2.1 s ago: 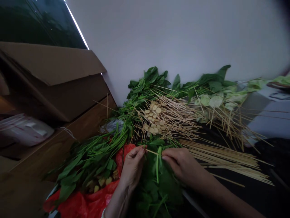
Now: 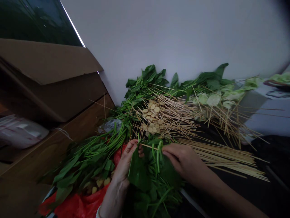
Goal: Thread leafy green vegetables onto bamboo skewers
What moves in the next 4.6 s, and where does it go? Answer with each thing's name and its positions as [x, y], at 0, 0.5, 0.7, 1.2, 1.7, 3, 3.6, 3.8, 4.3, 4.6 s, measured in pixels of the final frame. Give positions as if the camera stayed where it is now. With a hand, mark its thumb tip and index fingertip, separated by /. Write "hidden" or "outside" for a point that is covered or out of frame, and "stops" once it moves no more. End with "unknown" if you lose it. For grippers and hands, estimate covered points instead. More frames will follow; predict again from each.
bamboo skewer: [156, 149] [156, 150] [156, 151] [158, 150] [185, 125] [177, 130] [162, 150] [161, 151] stops
long-stemmed green leaf: [164, 165] [163, 166] [163, 166] [164, 166] [183, 143] [178, 148] [168, 166] [167, 167] stops
broad green leaf: [137, 168] [145, 164] [145, 165] [148, 163] [170, 124] [161, 132] [152, 154] [152, 155] stops
left hand: [139, 145]/[137, 142] [142, 147]/[140, 145] [142, 147]/[140, 146] [145, 148]/[146, 147] [153, 159]/[156, 158] [135, 141]/[135, 136] [142, 147]/[139, 144] stops
right hand: [166, 152]/[161, 158] [164, 152]/[161, 160] [163, 154]/[162, 161] [164, 152]/[161, 159] [191, 129]/[186, 128] [183, 135]/[178, 136] [170, 152]/[169, 160] [168, 153]/[168, 162] stops

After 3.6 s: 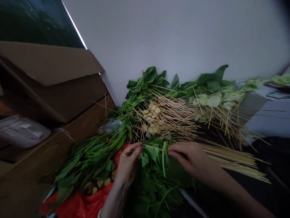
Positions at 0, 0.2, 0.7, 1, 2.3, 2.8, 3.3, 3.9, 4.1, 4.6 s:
bamboo skewer: [162, 150] [161, 151] [161, 152] [161, 152] [185, 125] [185, 126] [189, 124] [174, 144] [165, 152] [164, 148]
long-stemmed green leaf: [169, 166] [168, 167] [167, 168] [167, 168] [183, 142] [183, 144] [184, 142] [178, 166] [172, 173] [170, 168]
broad green leaf: [153, 154] [153, 155] [152, 155] [152, 156] [172, 125] [171, 126] [172, 123] hidden hidden hidden
small green leaf: [143, 157] [144, 158] [144, 159] [143, 159] [169, 127] hidden hidden hidden hidden hidden
green leaf with stem: hidden hidden hidden hidden hidden hidden [195, 170] [144, 153] [146, 152] [144, 155]
left hand: [142, 148]/[139, 145] [143, 148]/[140, 145] [141, 147]/[142, 146] [141, 148]/[141, 146] [157, 157]/[158, 156] [194, 188]/[200, 187] [196, 179]/[203, 179] [142, 142]/[141, 139] [144, 143]/[142, 141] [142, 144]/[140, 142]
right hand: [170, 152]/[169, 160] [169, 153]/[169, 163] [168, 154]/[168, 163] [168, 155]/[167, 164] [192, 130]/[186, 129] [190, 130]/[185, 130] [196, 127]/[190, 126] [182, 147]/[178, 153] [173, 154]/[171, 163] [172, 151]/[169, 159]

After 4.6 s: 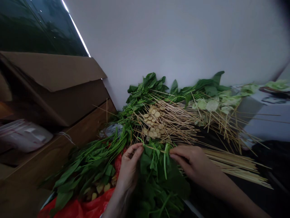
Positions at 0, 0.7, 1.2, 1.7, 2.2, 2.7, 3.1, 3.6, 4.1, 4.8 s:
bamboo skewer: [164, 152] [165, 152] [164, 153] [164, 154] [163, 155] [164, 153] [182, 134] [180, 136] [172, 145] [162, 155]
long-stemmed green leaf: [170, 172] [171, 173] [170, 173] [170, 174] [169, 175] [169, 172] [182, 151] [181, 154] [176, 163] [169, 174]
green leaf with stem: [145, 159] [145, 157] [146, 159] [145, 160] [146, 162] [151, 159] [168, 134] hidden hidden hidden
green leaf with stem: hidden hidden hidden hidden hidden hidden hidden [151, 167] [137, 152] [141, 153]
left hand: [143, 148]/[141, 146] [141, 146]/[140, 143] [144, 148]/[143, 145] [144, 149]/[141, 146] [145, 151]/[144, 149] [148, 151]/[147, 148] [149, 170]/[153, 170] [151, 168]/[154, 168] [136, 149]/[135, 146] [141, 151]/[140, 147]
right hand: [172, 155]/[169, 163] [173, 154]/[171, 161] [172, 155]/[170, 164] [171, 156]/[170, 165] [170, 158]/[169, 167] [170, 155]/[167, 162] [189, 137]/[184, 137] [187, 139]/[181, 139] [179, 147]/[176, 152] [169, 157]/[169, 166]

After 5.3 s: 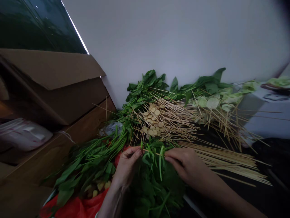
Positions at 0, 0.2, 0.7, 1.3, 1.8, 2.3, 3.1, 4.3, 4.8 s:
bamboo skewer: [160, 155] [159, 156] [158, 155] [181, 131] [172, 141] [162, 151] stops
long-stemmed green leaf: [166, 174] [165, 174] [163, 173] [181, 148] [175, 160] [167, 169] [166, 169] stops
green leaf with stem: [142, 153] [143, 153] [147, 155] [166, 129] [155, 142] hidden hidden hidden hidden
narrow green leaf: hidden hidden hidden [150, 147] [137, 154] [139, 160] [141, 163] [140, 163] [144, 165]
left hand: [142, 151]/[141, 148] [143, 152]/[142, 149] [145, 152]/[144, 150] [152, 151]/[153, 148] [138, 140]/[138, 137] [142, 144]/[142, 142] [144, 146]/[143, 144] [142, 145]/[141, 143] [142, 145]/[141, 145]
right hand: [167, 157]/[164, 165] [165, 158]/[165, 168] [165, 156]/[163, 165] [189, 135]/[183, 134] [179, 143]/[175, 148] [169, 152]/[168, 162] [167, 153]/[165, 162] stops

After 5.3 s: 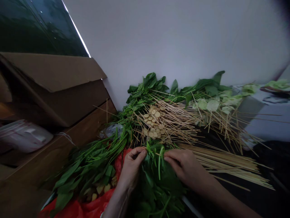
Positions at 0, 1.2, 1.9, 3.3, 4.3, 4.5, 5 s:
bamboo skewer: [160, 155] [199, 80] [183, 100] hidden hidden hidden hidden
bamboo skewer: hidden hidden hidden [216, 168] [162, 156] [161, 148] [155, 155]
long-stemmed green leaf: [165, 174] [184, 82] [180, 87] hidden hidden hidden hidden
narrow green leaf: [148, 168] [178, 60] hidden hidden hidden hidden hidden
curved green stem: hidden hidden hidden hidden [137, 167] [127, 150] [143, 155]
left hand: [147, 150]/[145, 152] [129, 141]/[126, 133] [136, 147]/[137, 143] [137, 171]/[137, 166] [138, 169]/[142, 168] [129, 152]/[130, 150] [143, 153]/[145, 150]
right hand: [166, 157]/[163, 165] [214, 103]/[209, 100] [188, 103]/[186, 104] [190, 169]/[190, 172] [170, 160]/[160, 154] [169, 154]/[162, 146] [166, 161]/[156, 153]

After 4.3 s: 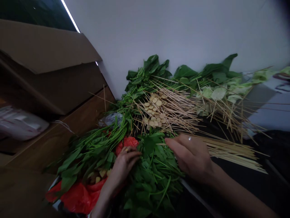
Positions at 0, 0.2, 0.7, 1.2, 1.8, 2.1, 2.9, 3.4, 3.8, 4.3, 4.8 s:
bamboo skewer: [165, 145] [164, 136] [157, 143] [155, 145] [158, 146] [162, 138] [167, 135] [157, 143] [157, 144] [156, 146] [175, 129]
curved green stem: [138, 154] [128, 138] [145, 143] [145, 144] [146, 145] [161, 143] [164, 142] [158, 148] [158, 149] [157, 151] [172, 130]
green leaf with stem: hidden hidden hidden hidden hidden hidden [140, 142] [140, 140] [141, 141] [143, 143] [167, 129]
left hand: [139, 156]/[142, 155] [130, 140]/[130, 138] [144, 141]/[146, 138] [146, 143]/[147, 141] [149, 145]/[147, 144] [148, 146]/[151, 141] [140, 142]/[141, 138] [142, 142]/[143, 138] [141, 141]/[143, 138] [145, 143]/[147, 147] [154, 149]/[157, 145]
right hand: [173, 149]/[163, 142] [172, 142]/[165, 135] [168, 149]/[158, 141] [165, 150]/[157, 144] [164, 150]/[158, 151] [170, 144]/[164, 144] [173, 140]/[169, 140] [166, 147]/[162, 152] [166, 148]/[162, 152] [164, 150]/[163, 158] [180, 132]/[174, 131]

